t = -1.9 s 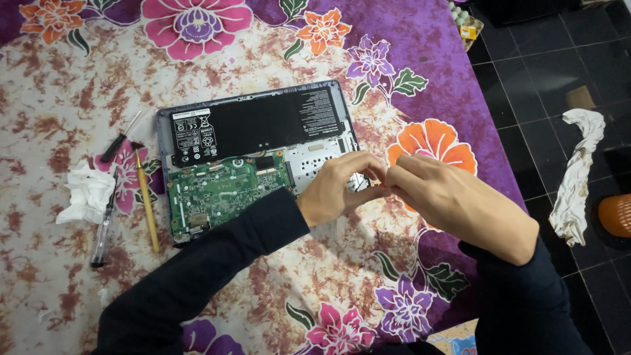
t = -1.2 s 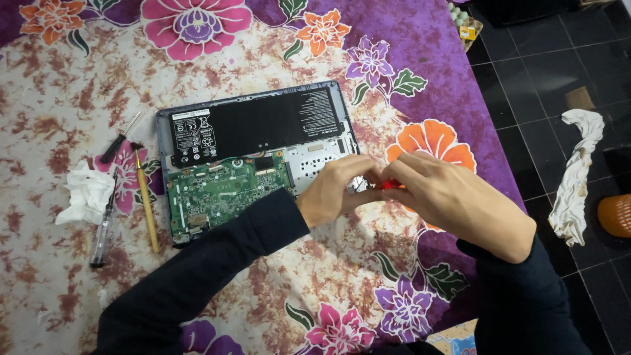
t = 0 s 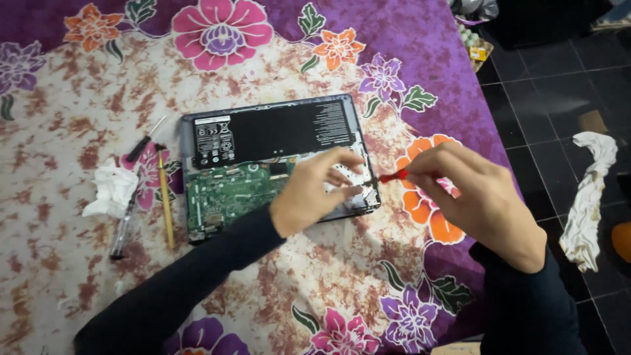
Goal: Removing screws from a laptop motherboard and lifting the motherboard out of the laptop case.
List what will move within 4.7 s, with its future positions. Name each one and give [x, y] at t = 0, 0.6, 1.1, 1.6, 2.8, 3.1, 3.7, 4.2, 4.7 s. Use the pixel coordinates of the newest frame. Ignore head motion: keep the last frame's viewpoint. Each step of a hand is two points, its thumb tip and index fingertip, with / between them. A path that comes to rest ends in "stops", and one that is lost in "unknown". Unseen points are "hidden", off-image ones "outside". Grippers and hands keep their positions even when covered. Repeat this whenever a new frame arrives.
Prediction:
red screwdriver: [394, 177] [357, 180] [320, 178] [297, 179] [167, 188] stops
small wireless card: hidden [310, 212] [310, 212] [310, 212] [305, 212] [308, 210] [318, 204] [307, 234] hidden
left hand: [365, 192]/[363, 164] [292, 175]/[293, 164] [290, 189]/[296, 183] [263, 196]/[265, 185] [165, 218]/[155, 219] [209, 231]/[189, 194] [219, 238]/[196, 198] [208, 244]/[192, 206] [202, 236]/[195, 221]
right hand: [411, 176]/[414, 179] [365, 180]/[364, 175] [320, 182]/[320, 171] [297, 184]/[300, 171] [309, 224]/[304, 203] [307, 221]/[306, 201] [317, 218]/[317, 195] [311, 248]/[300, 222] [250, 238]/[241, 221]

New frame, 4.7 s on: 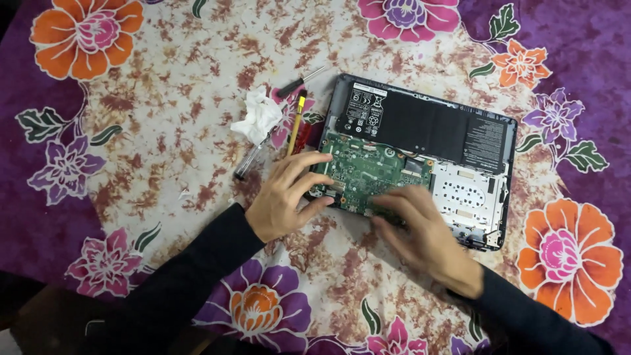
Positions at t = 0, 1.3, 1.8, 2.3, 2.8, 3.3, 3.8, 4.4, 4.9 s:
battery cable with white plug: [387, 147] [387, 147] [387, 147] hidden hidden hidden [373, 139] stops
left hand: [337, 200]/[334, 183] [332, 193]/[322, 189] [341, 212]/[330, 203] [341, 229]/[342, 223] [339, 233]/[346, 226] [352, 177]/[356, 181] [368, 141]/[366, 138] stops
right hand: [372, 221]/[372, 202] [339, 202]/[345, 194] [342, 207]/[346, 198] [377, 146]/[377, 143] [379, 145]/[377, 144] [379, 143]/[378, 142] [381, 145]/[380, 140] stops

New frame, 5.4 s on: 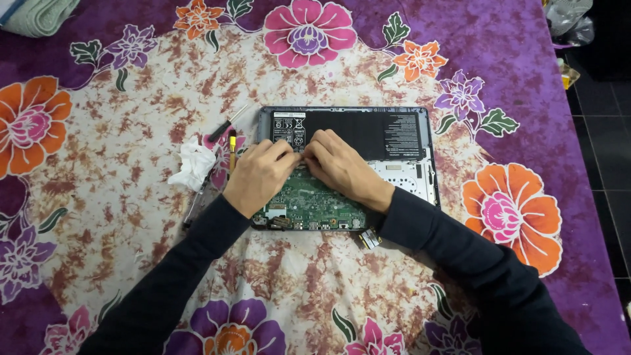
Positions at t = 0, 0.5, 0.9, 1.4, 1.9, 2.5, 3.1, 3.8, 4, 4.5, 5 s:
battery cable with white plug: [303, 158] [313, 157] [323, 156] [323, 160] hidden hidden hidden hidden hidden hidden [316, 162]
left hand: [297, 159]/[292, 160] [298, 156]/[294, 157] [300, 151]/[297, 148] [312, 158]/[312, 154] [336, 167]/[328, 164] [337, 161]/[332, 159] [335, 170]/[330, 163] [341, 166]/[332, 152] [339, 164]/[331, 151] [340, 162]/[333, 152] [289, 172]/[289, 163]
right hand: [305, 159]/[309, 158] [320, 151]/[320, 150] [353, 156]/[349, 155] [350, 166]/[347, 164] [349, 164]/[348, 161] [346, 170]/[344, 168] [350, 171]/[347, 170] [351, 168]/[348, 168] [351, 174]/[348, 173] [348, 170]/[350, 168] [340, 159]/[340, 154]

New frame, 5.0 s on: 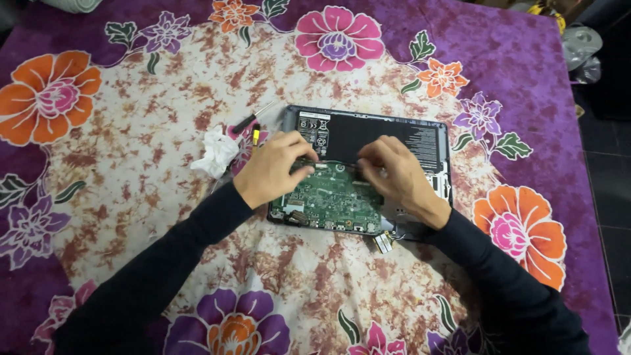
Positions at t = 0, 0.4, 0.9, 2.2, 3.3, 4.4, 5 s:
battery cable with white plug: [339, 163] [325, 161] [327, 158] [345, 138] [337, 142] [334, 157] [334, 157]
left hand: [312, 170]/[313, 161] [316, 161]/[314, 158] [319, 158]/[317, 156] [301, 152]/[310, 153] [296, 241]/[289, 240] [287, 223]/[288, 162] [286, 219]/[289, 156]
right hand: [363, 163]/[364, 158] [332, 161]/[335, 157] [332, 162]/[334, 156] [348, 141]/[346, 135] [344, 155]/[339, 146] [381, 209]/[381, 181] [379, 209]/[383, 181]

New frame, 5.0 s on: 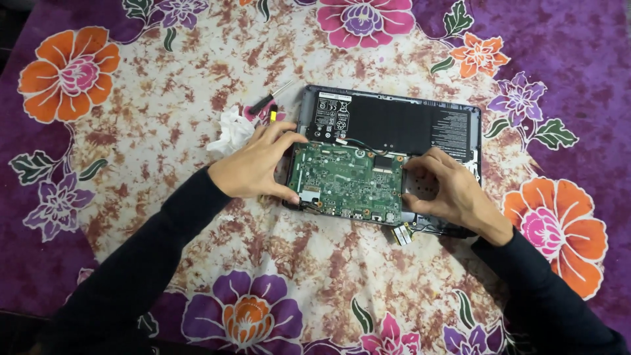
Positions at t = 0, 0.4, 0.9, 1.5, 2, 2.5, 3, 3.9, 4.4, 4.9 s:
green laptop motherboard: [347, 181] [347, 181] [347, 181] [348, 181] [347, 180] [350, 178] [349, 180] [351, 181] [356, 184] [349, 264]
left hand: [301, 206]/[306, 140] [301, 208]/[306, 141] [301, 204]/[305, 141] [304, 179]/[302, 138] [295, 160]/[300, 136] [304, 156]/[304, 131] [305, 159]/[303, 134] [302, 167]/[300, 136] [299, 174]/[292, 148] [288, 279]/[279, 270]
right hand: [400, 199]/[406, 169] [401, 197]/[406, 168] [401, 196]/[408, 167] [402, 196]/[410, 165] [401, 196]/[408, 165] [405, 198]/[412, 165] [403, 194]/[411, 166] [403, 191]/[402, 182] [417, 190]/[421, 188] [421, 289]/[422, 287]

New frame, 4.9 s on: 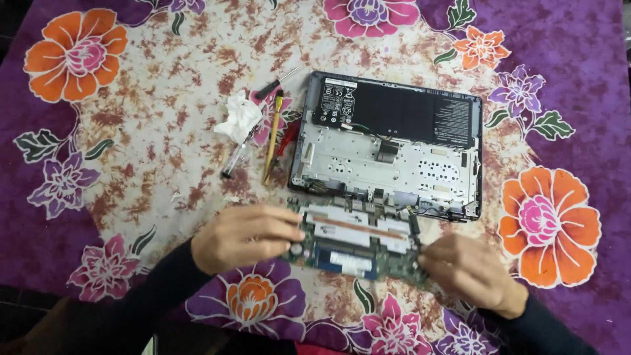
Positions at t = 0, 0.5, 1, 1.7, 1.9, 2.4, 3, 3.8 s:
green laptop motherboard: [355, 243] [339, 252] [339, 244] [338, 240] [338, 238] stops
left hand: [296, 254]/[289, 243] [285, 266]/[273, 274] [286, 257]/[283, 260] [283, 257]/[288, 252] [283, 254]/[291, 248] [279, 249]/[291, 249] [289, 248]/[281, 249] [296, 241]/[300, 243]
right hand: [425, 267]/[426, 264] [396, 288]/[391, 274] [391, 281]/[387, 264] [392, 277]/[387, 260] [392, 277]/[387, 258] [394, 277]/[388, 258] [397, 271]/[386, 263] [394, 270]/[386, 259]

